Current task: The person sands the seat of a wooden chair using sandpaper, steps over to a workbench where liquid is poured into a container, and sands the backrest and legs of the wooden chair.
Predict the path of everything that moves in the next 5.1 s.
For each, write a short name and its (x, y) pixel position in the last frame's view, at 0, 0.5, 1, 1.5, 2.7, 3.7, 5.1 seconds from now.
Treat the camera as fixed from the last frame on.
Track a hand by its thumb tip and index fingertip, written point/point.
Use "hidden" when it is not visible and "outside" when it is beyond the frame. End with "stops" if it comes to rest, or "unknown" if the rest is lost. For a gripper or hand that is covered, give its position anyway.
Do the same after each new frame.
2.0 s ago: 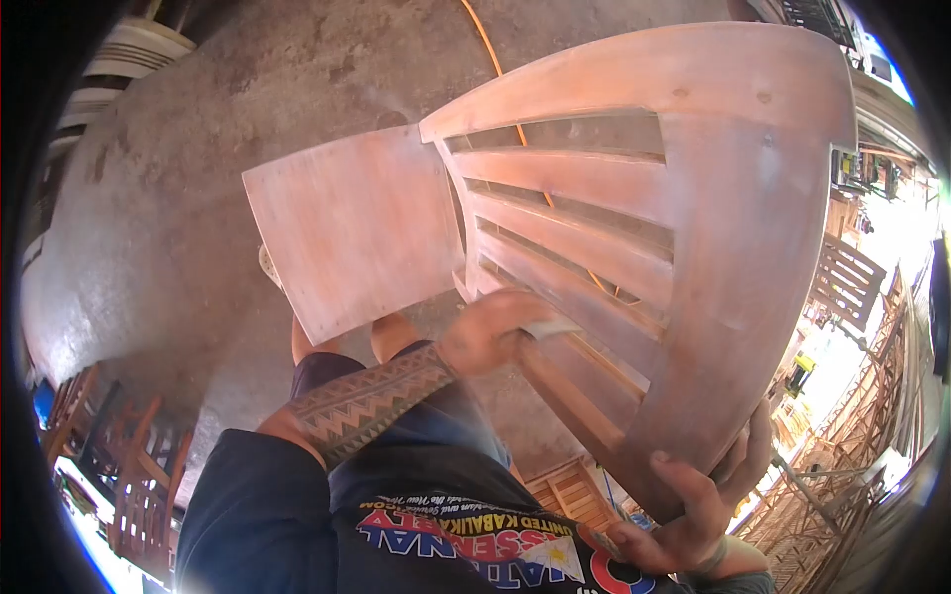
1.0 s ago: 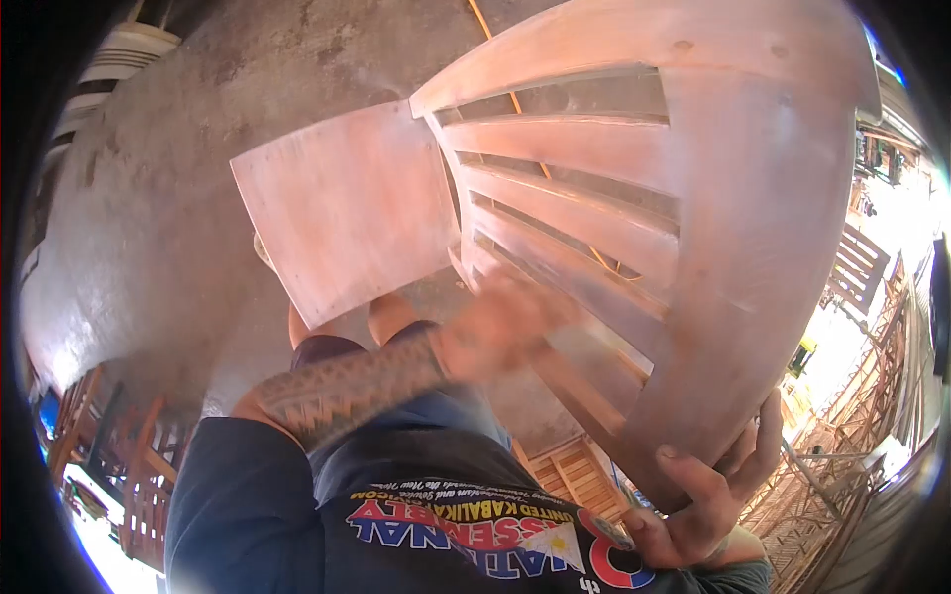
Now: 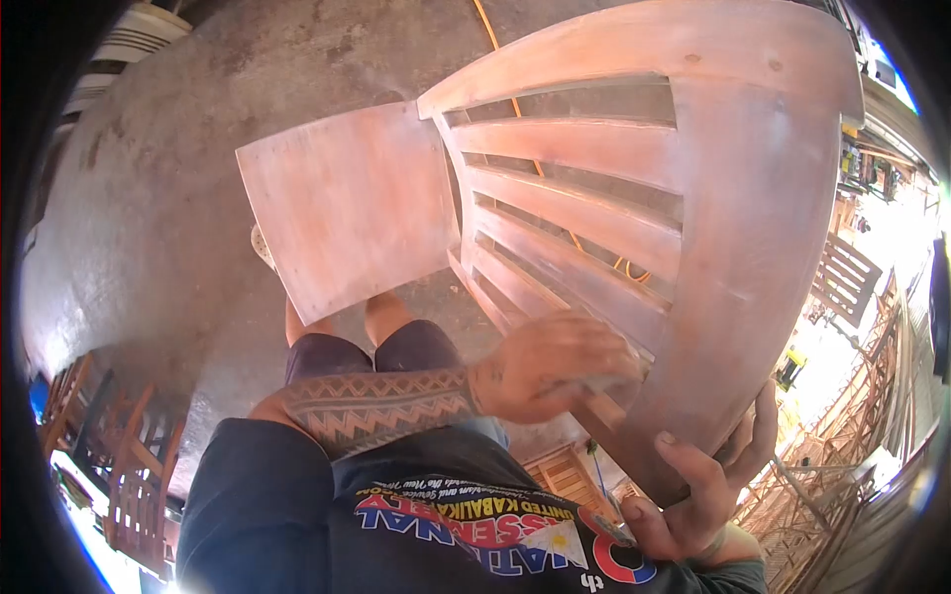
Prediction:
wooden slat-back chair: (538, 205) (546, 209) (509, 210) (456, 211) (448, 249) (437, 350) (711, 402)
folded gray sandpaper: (612, 379) (603, 382) (600, 404) (555, 360) (535, 325) (453, 284) (722, 358)
left hand: (572, 367)/(616, 353) (575, 379)/(603, 361) (563, 419)/(603, 416) (538, 366)/(558, 344) (542, 352)/(502, 311) (488, 297)/(454, 285) (640, 485)/(658, 461)
right hand: (636, 497)/(671, 440) (628, 501)/(668, 442) (624, 501)/(669, 438) (610, 493)/(663, 432) (604, 486)/(656, 419) (617, 547)/(636, 468) (730, 353)/(733, 339)

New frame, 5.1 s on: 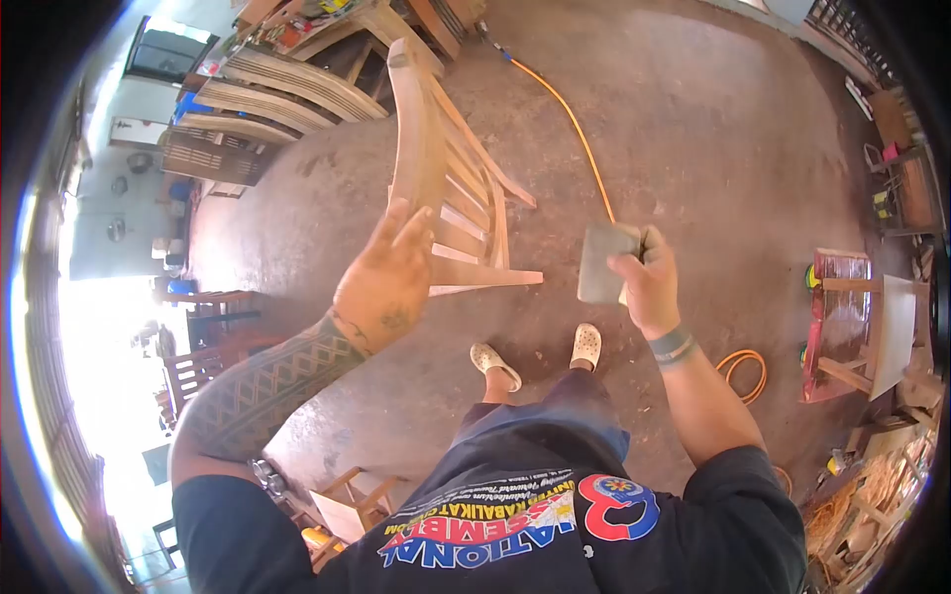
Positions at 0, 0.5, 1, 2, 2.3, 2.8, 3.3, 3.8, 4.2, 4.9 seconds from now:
wooden slat-back chair: (453, 193) (465, 177) (469, 178) (456, 167) (455, 170) (457, 170) (461, 168) (471, 161) stops
folded gray sandpaper: (606, 264) (621, 325) (485, 231) (449, 236) (472, 247) (483, 251) (507, 241) (459, 234) (445, 227) (464, 208)
left hand: (423, 289)/(427, 250) (469, 302)/(460, 279) (443, 174)/(444, 145) stops
right hand: (611, 254)/(615, 241) (625, 314)/(621, 299) (480, 239)/(481, 230) (443, 241)/(441, 232) (468, 252)/(470, 245) (484, 253)/(485, 252) (506, 236)/(503, 233) (454, 235)/(447, 222) (417, 262)/(428, 199) (461, 203)/(457, 191)

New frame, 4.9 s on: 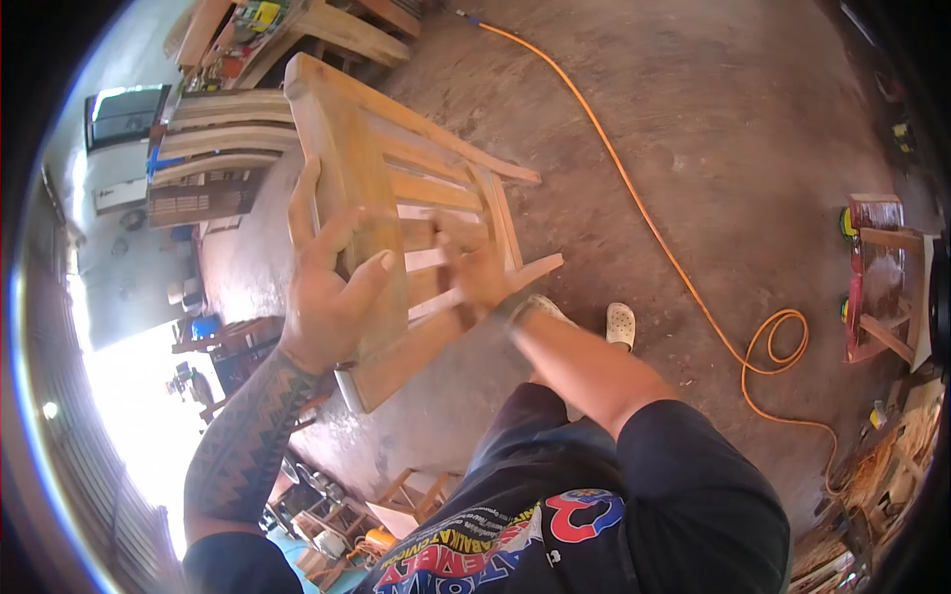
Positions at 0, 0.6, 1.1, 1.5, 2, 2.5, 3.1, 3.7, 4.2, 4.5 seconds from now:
wooden slat-back chair: (416, 223) (401, 210) (418, 158) (413, 159) (408, 164) (408, 164) (408, 170) (413, 168) (395, 154) (361, 148)
folded gray sandpaper: (446, 245) (457, 231) (436, 229) (444, 185) (435, 190) (490, 167) (443, 157) (447, 162) (356, 144) (324, 92)
left hand: (379, 262)/(379, 219) (386, 273)/(385, 230) (387, 274)/(387, 237) (382, 281)/(385, 248) (379, 284)/(388, 252) (378, 290)/(391, 254) (376, 295)/(388, 259) (371, 281)/(387, 251) (374, 277)/(380, 232) (368, 257)/(321, 182)
right hand: (440, 241)/(434, 224) (451, 248)/(437, 219) (437, 227)/(414, 216) (443, 191)/(434, 182) (438, 222)/(419, 182) (480, 167)/(477, 168) (428, 186)/(421, 161) (442, 176)/(435, 168) (376, 149)/(364, 107) (309, 138)/(338, 79)

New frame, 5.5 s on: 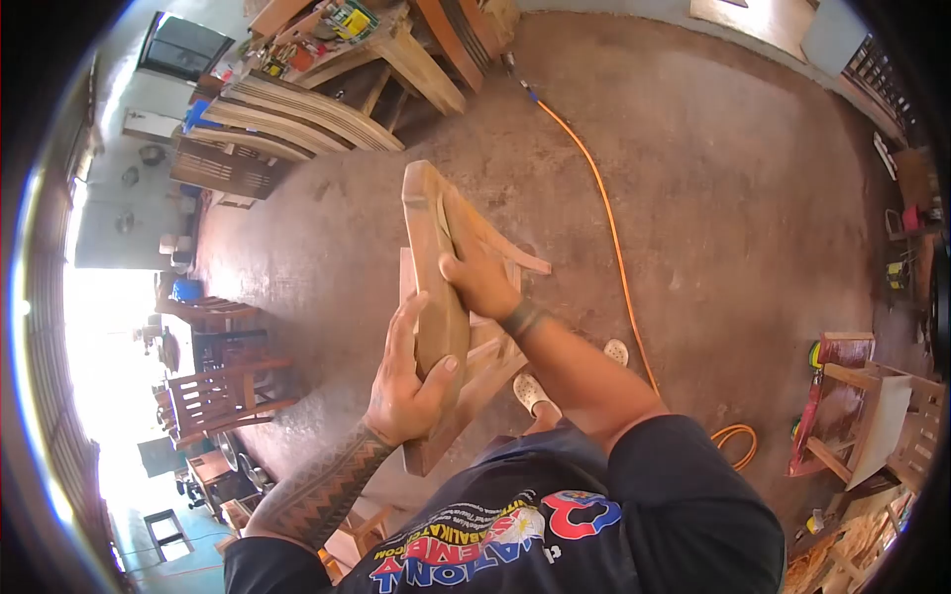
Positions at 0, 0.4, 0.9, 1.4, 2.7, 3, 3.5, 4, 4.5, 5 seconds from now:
wooden slat-back chair: (458, 304) (425, 315) (381, 360) (368, 384) (275, 372) (261, 369) (257, 349) (263, 369) stops
folded gray sandpaper: (444, 223) (437, 272) (410, 290) (401, 350) (369, 351) (354, 336) (371, 360) (369, 360) (366, 358) (362, 356)
left hand: (445, 360)/(421, 297) (433, 364)/(429, 315) (411, 471)/(405, 409) (402, 441)/(413, 384) (226, 345)/(222, 332) (222, 345)/(219, 343) (221, 337)/(219, 336) (218, 345)/(217, 345) stops
right hand: (425, 274)/(444, 196) (439, 365)/(419, 284) (446, 314)/(397, 311) (406, 352)/(387, 346) (369, 356)/(368, 348) (362, 341)/(361, 342) (375, 361)/(368, 361) (379, 364)/(362, 365) (377, 352)/(358, 360) (370, 352)/(354, 357)

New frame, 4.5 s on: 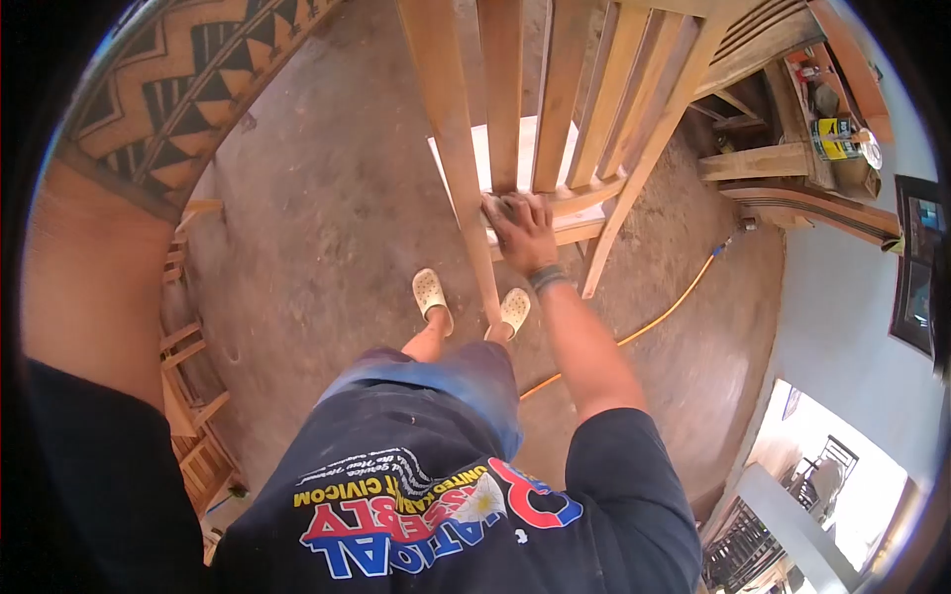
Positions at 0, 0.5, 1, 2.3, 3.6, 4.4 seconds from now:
wooden slat-back chair: (547, 148) (554, 147) (550, 158) (585, 168) (597, 142) (610, 155)
folded gray sandpaper: (498, 212) (504, 212) (538, 220) (581, 227) (612, 209) (610, 193)
left hand: (631, 9)/outside (639, 22)/(617, 2) (634, 24)/(609, 3) (646, 32)/(616, 9) (654, 26)/(621, 2) outside
right hand: (511, 228)/(492, 203) (513, 222)/(499, 200) (538, 227)/(528, 209) (593, 231)/(585, 216) (618, 221)/(607, 201) (603, 211)/(619, 183)

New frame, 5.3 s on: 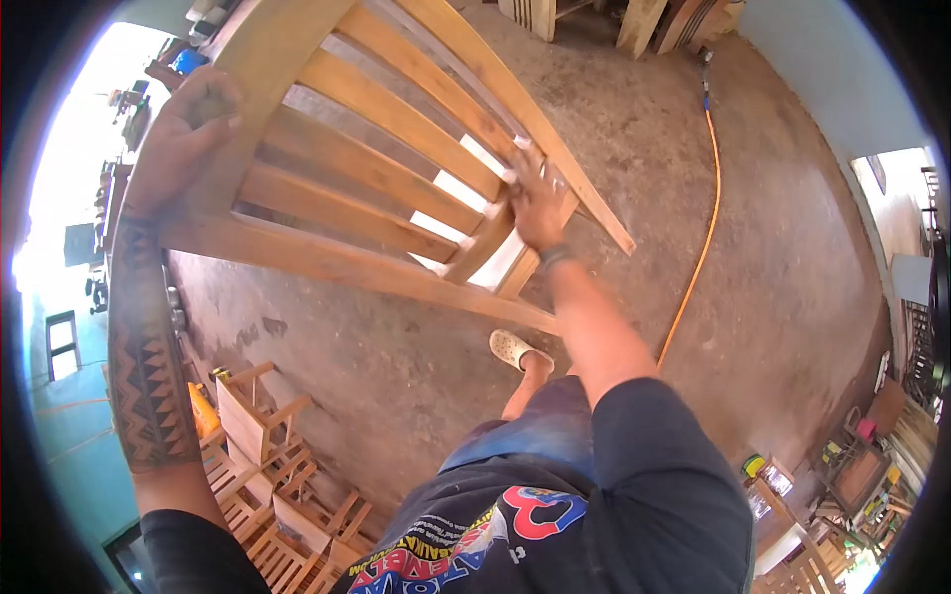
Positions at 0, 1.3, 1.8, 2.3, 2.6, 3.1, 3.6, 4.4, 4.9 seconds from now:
wooden slat-back chair: (431, 186) (416, 206) (401, 212) (404, 216) (402, 210) (411, 214) (424, 211) (431, 218) (406, 229)
folded gray sandpaper: (520, 171) (508, 192) (466, 254) (451, 270) (566, 211) (520, 235) (483, 298) (509, 258) (546, 215)
left hand: (234, 123)/(234, 105) (236, 121)/(240, 102) (240, 125)/(240, 102) (237, 121)/(233, 100) (230, 132)/(234, 103) (241, 132)/(240, 111) stops
right hand: (506, 196)/(507, 164) (512, 213)/(497, 197) (483, 268)/(459, 259) (472, 282)/(446, 273) (546, 212)/(542, 199) (526, 203)/(511, 196) (504, 251)/(495, 243) (519, 213)/(505, 208) (546, 189)/(535, 189)

